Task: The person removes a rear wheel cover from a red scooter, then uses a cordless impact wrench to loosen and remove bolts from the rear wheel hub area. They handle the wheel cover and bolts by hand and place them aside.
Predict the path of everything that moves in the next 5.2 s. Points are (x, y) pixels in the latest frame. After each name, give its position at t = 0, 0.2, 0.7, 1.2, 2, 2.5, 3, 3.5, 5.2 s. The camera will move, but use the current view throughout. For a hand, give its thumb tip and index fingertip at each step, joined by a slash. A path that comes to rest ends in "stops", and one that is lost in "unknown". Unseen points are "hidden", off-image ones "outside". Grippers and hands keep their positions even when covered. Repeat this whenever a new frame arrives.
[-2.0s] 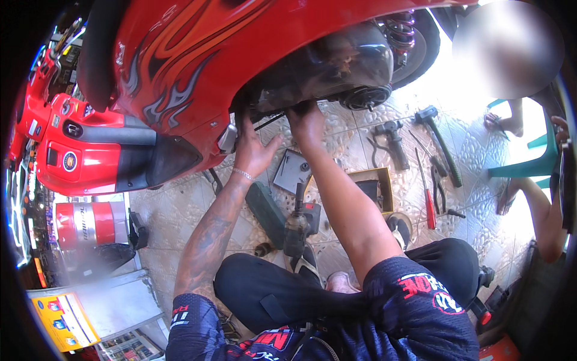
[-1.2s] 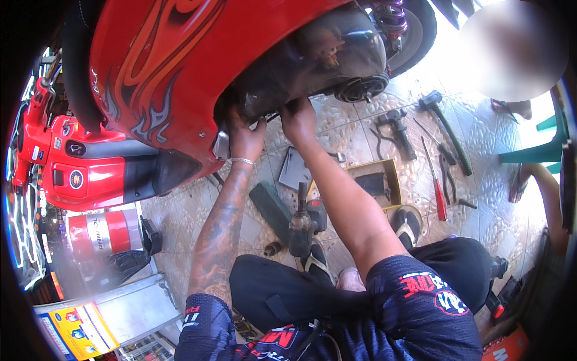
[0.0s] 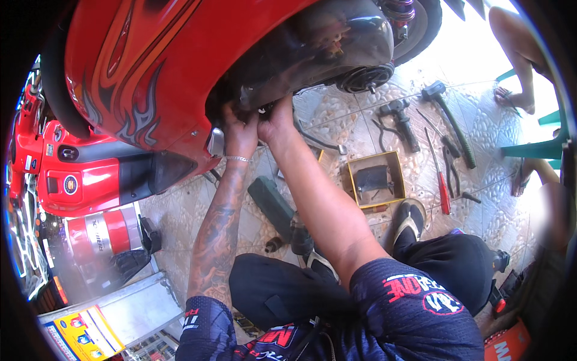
round finned metal pulley plate: (262, 111) (263, 112) (274, 112) (361, 145) hidden hidden hidden (297, 159) (305, 160)
left hand: (256, 110)/(234, 96) (258, 109)/(235, 96) (277, 128)/(251, 108) (299, 165)/(268, 130) (293, 178)/(259, 146) (290, 181)/(258, 156) (289, 179)/(259, 156) (288, 178)/(257, 156) (296, 179)/(266, 154)
right hand: (288, 76)/(260, 79) (289, 77)/(261, 80) (303, 95)/(276, 94) (339, 158)/(351, 143) (316, 178)/(298, 145) (300, 192)/(284, 166) (288, 191)/(282, 161) (294, 167)/(298, 147) (285, 97)/(319, 87)

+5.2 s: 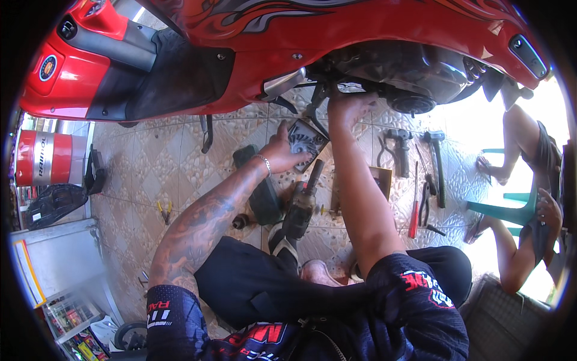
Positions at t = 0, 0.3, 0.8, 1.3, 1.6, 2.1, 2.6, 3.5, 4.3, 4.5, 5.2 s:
cordless impact wrench: (299, 213) (299, 213) (299, 213) (299, 213) (299, 213) (299, 213) (296, 209) (275, 209) stops
left hand: (308, 156)/(280, 121) (308, 153)/(279, 119) (309, 154)/(280, 118) (311, 152)/(281, 116) (299, 153)/(269, 122) (305, 151)/(274, 119) (301, 151)/(265, 112) (268, 143)/(231, 116) (250, 151)/(219, 135) (250, 151)/(219, 135) (245, 156)/(214, 142)
right hand: (332, 78)/(362, 86) (325, 65)/(327, 63) (327, 80)/(330, 76) (314, 146)/(317, 143) (300, 148)/(306, 145) (336, 135)/(347, 129) (310, 161)/(308, 161) (258, 161)/(263, 167) (257, 172)/(257, 162) (264, 175)/(264, 166) (249, 153)/(248, 144)

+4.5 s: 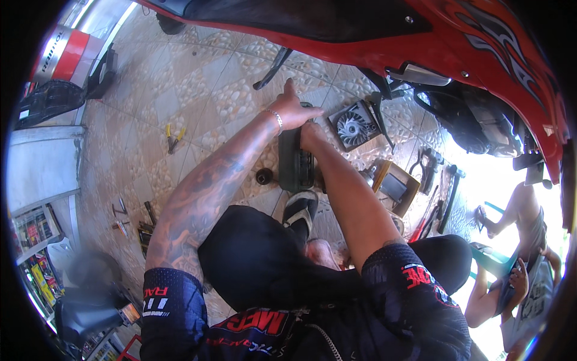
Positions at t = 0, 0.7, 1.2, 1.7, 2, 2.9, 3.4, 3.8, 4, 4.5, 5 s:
cordless impact wrench: (365, 179) (365, 179) (365, 179) (340, 181) (362, 178) (471, 340) (478, 331) (479, 341) (485, 333) (452, 207) (445, 190)
dark green socket case: (295, 158) (295, 150) (307, 167) stops
large grey impact socket: hidden hidden (341, 114) (353, 117) (360, 119) (534, 222) (549, 250) hidden (545, 265) (455, 157) (451, 143)
left hand: (322, 113)/(285, 81) (305, 114)/(271, 86) (344, 116)/(348, 102) (366, 125)/(360, 122) (370, 125)/(365, 120) (550, 223)/(541, 205) (555, 253)/(545, 243) unknown
right hand: (303, 140)/(304, 132) (297, 112)/(297, 103) (345, 100)/(359, 92) (330, 188)/(347, 164) (337, 177)/(353, 157) (454, 276)/(487, 262) (462, 265)/(492, 251) (457, 285)/(489, 265) (469, 275)/(493, 255) (431, 197)/(441, 186) (426, 182)/(436, 170)

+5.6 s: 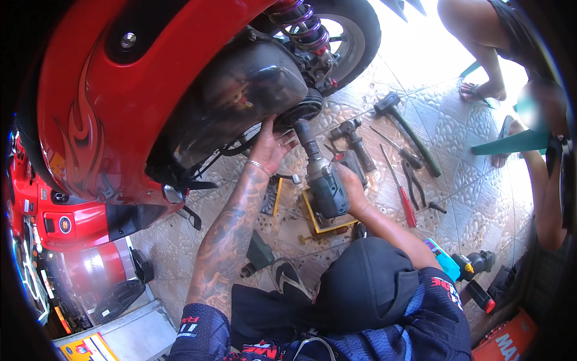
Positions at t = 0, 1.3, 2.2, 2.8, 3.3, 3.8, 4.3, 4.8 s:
cordless impact wrench: (327, 187) (328, 187) (327, 187) (326, 187) (326, 186) (322, 184) (307, 180) (350, 180)
large grey impact socket: (304, 132) (304, 132) (304, 132) (303, 132) (303, 132) (299, 131) (291, 127) (316, 138)
left hand: (269, 111)/(287, 116) (262, 113)/(293, 118) (263, 112)/(293, 116) (260, 115)/(296, 118) (260, 116)/(294, 119) (259, 122)/(287, 127) (260, 154)/(265, 153) (277, 189)/(272, 183)
right hand: (322, 185)/(323, 169) (318, 186)/(317, 172) (315, 187)/(313, 174) (315, 186)/(313, 179) (314, 187)/(312, 177) (313, 182)/(313, 170) (307, 189)/(312, 165) (336, 185)/(338, 169)

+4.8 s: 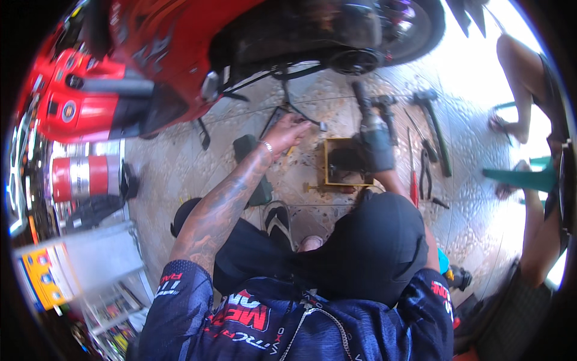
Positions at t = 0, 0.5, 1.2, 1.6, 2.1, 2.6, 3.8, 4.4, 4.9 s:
cordless impact wrench: (376, 143) hidden hidden (411, 157) (419, 212) hidden hidden hidden hidden
large grey impact socket: (360, 93) hidden hidden (422, 123) hidden hidden hidden hidden hidden
left hand: (309, 123)/(302, 119) (283, 128)/(270, 118) (274, 136)/(258, 120) (266, 142)/(254, 123) (271, 145)/(259, 124) (273, 146)/(263, 126) (274, 142)/(266, 124) (278, 144)/(267, 124) (285, 146)/(270, 124)
right hand: (363, 142)/(369, 129) (408, 158)/(417, 148) (407, 172)/(418, 162) (406, 185)/(418, 177) (438, 133)/(451, 107) (302, 120)/(307, 105) (327, 121)/(329, 110) (315, 121)/(317, 104) (303, 52)/(325, 35)

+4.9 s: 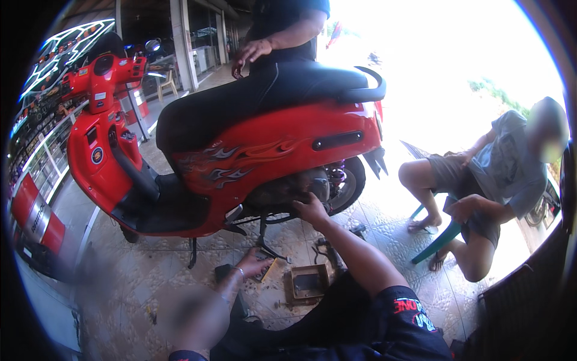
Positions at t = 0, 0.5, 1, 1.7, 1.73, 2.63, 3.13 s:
left hand: (273, 261)/(259, 250) (277, 262)/(258, 249) (278, 261)/(259, 247) (279, 266)/(261, 252) (279, 266)/(261, 252) (279, 261)/(259, 248) (286, 261)/(267, 249)
right hand: (292, 203)/(301, 195) (290, 225)/(294, 216) (287, 249)/(289, 241) (290, 254)/(291, 243) (289, 253)/(290, 242) (279, 244)/(277, 233) (283, 249)/(278, 236)

